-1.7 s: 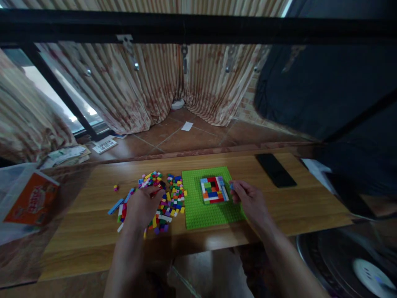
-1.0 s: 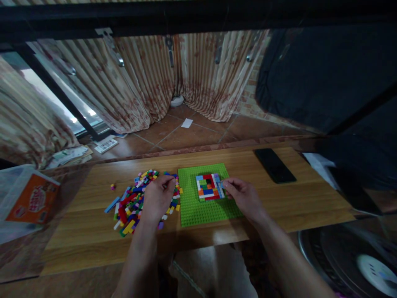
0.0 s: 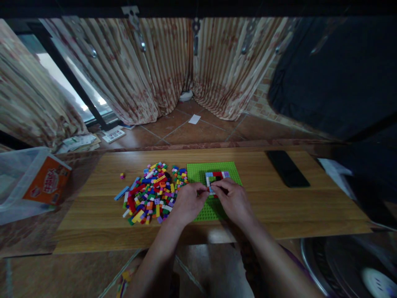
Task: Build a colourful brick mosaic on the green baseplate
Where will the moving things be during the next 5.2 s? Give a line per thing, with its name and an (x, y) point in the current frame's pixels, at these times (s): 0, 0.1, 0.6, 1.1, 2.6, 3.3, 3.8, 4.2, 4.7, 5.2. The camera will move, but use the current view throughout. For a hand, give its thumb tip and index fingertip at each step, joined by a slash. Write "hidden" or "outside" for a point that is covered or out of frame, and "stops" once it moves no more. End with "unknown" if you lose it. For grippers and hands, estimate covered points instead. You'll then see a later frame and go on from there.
small purple brick: hidden hidden hidden hidden hidden hidden hidden (156, 199) (218, 178) (212, 180)
left hand: (207, 192)/(212, 192) (207, 193)/(212, 192) (207, 193)/(211, 193) (208, 188)/(209, 197) (155, 168)/(159, 173) (146, 174)/(151, 177) (146, 175)/(151, 175) (149, 176)/(153, 176) (187, 184)/(192, 185) (203, 190)/(208, 186)
right hand: (214, 186)/(209, 187) (214, 186)/(209, 188) (214, 190)/(209, 188) (212, 190)/(206, 188) (190, 206)/(184, 204) (159, 208)/(155, 201) (159, 205)/(154, 202) (156, 204)/(153, 209) (220, 178)/(219, 178) (216, 180)/(212, 182)

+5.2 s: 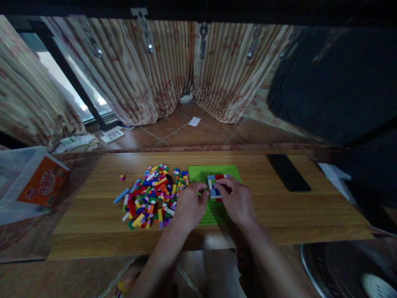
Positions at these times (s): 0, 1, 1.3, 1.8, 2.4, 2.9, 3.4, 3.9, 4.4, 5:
small purple brick: (215, 183) (214, 187) (215, 187) (213, 187) (213, 190) (219, 187) stops
left hand: (206, 193)/(210, 189) (208, 194)/(212, 190) (207, 194)/(211, 191) (207, 193)/(210, 189) (209, 190)/(214, 184) (214, 192)/(219, 189) (216, 193)/(220, 187) (217, 196)/(221, 188) (215, 192)/(218, 186) (216, 195)/(221, 188)
right hand: (218, 184)/(214, 186) (220, 191)/(211, 186) (220, 189)/(213, 187) (218, 188)/(214, 190) (217, 189)/(212, 189) (225, 187)/(219, 188) (225, 183)/(221, 183) (224, 190)/(220, 187) (222, 186)/(217, 183) (223, 187)/(221, 183)

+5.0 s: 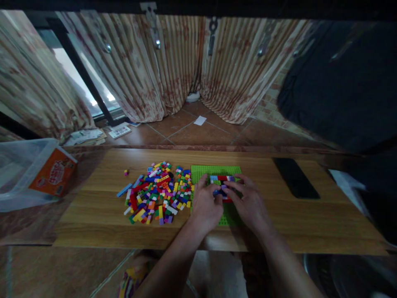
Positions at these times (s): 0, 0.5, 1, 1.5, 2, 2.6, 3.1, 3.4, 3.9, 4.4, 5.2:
left hand: (218, 196)/(223, 189) (217, 195)/(222, 187) (217, 195)/(222, 189) (205, 186)/(212, 181) (153, 182)/(159, 176) (149, 184)/(156, 180) (133, 216)/(137, 208) (128, 220)/(130, 215) (130, 186)/(135, 180) (145, 183)/(149, 182) (152, 182)/(152, 182)
right hand: (225, 188)/(223, 184) (226, 189)/(224, 182) (227, 183)/(229, 175) (225, 184)/(229, 172) (231, 178)/(234, 173) (229, 180)/(230, 177) (229, 182)/(231, 179) (228, 182)/(231, 179) (228, 182)/(230, 179) (237, 178)/(235, 175) (249, 178)/(245, 174)

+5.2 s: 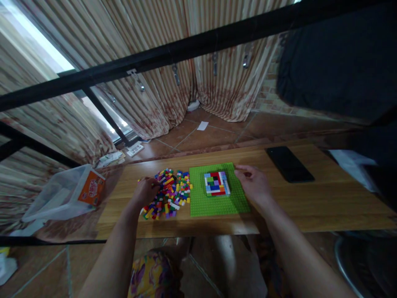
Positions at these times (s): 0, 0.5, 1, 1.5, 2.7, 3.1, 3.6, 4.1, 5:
long blue brick: hidden (199, 187) (226, 183) stops
left hand: (159, 187)/(160, 187) (199, 189)/(197, 187) (229, 188)/(226, 187) (229, 190)/(229, 188) (215, 230)/(221, 229) (222, 224)/(227, 223) (178, 200)/(182, 196) (163, 194)/(172, 187) (201, 181)/(204, 181)
right hand: (236, 171)/(235, 169) (236, 173)/(234, 172) (232, 181)/(231, 187) (226, 179)/(227, 184) (226, 174)/(227, 184) (220, 179)/(225, 180) (222, 179)/(226, 180) (222, 173)/(227, 179) (217, 171)/(215, 171)

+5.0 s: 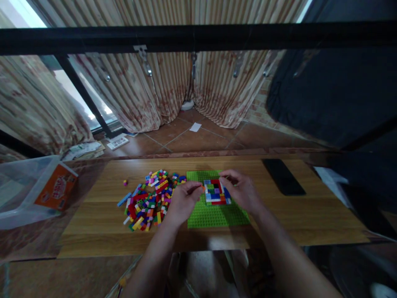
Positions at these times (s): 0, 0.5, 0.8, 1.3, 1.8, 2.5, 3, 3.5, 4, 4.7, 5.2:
small orange brick: (204, 189) (214, 186) (216, 189) (213, 190) (213, 192) hidden hidden (213, 191) stops
left hand: (204, 189)/(205, 188) (210, 186)/(212, 189) (203, 185)/(205, 187) (203, 187)/(207, 189) (202, 189)/(206, 190) (202, 189)/(207, 191) (199, 190)/(204, 193) (195, 188)/(199, 189) (201, 191)/(205, 192) (174, 181)/(180, 177) (173, 179)/(180, 175)
right hand: (222, 179)/(218, 178) (214, 190)/(210, 188) (217, 191)/(213, 191) (213, 193)/(210, 192) (216, 189)/(212, 187) (212, 186)/(221, 174) (212, 186)/(220, 174) (221, 178)/(221, 174) (213, 189)/(219, 177) (213, 188)/(217, 178) (218, 183)/(220, 177)

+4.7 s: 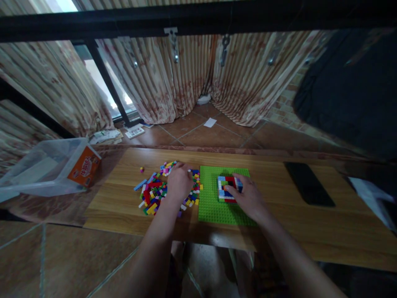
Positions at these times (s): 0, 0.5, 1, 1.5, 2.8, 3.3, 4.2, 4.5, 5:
small yellow brick: hidden hidden hidden (202, 182) (223, 184) (223, 185) hidden hidden hidden
left hand: (188, 172)/(194, 170) (187, 170)/(193, 167) (191, 177)/(199, 177) (202, 185)/(206, 186) (223, 188)/(228, 188) (222, 188)/(226, 191) (220, 189)/(227, 191) (220, 187)/(227, 189) (219, 186)/(226, 190)
right hand: (227, 185)/(231, 175) (233, 181)/(234, 174) (234, 180)/(234, 175) (233, 180)/(234, 175) (233, 182)/(231, 184) (227, 186)/(224, 188) stops

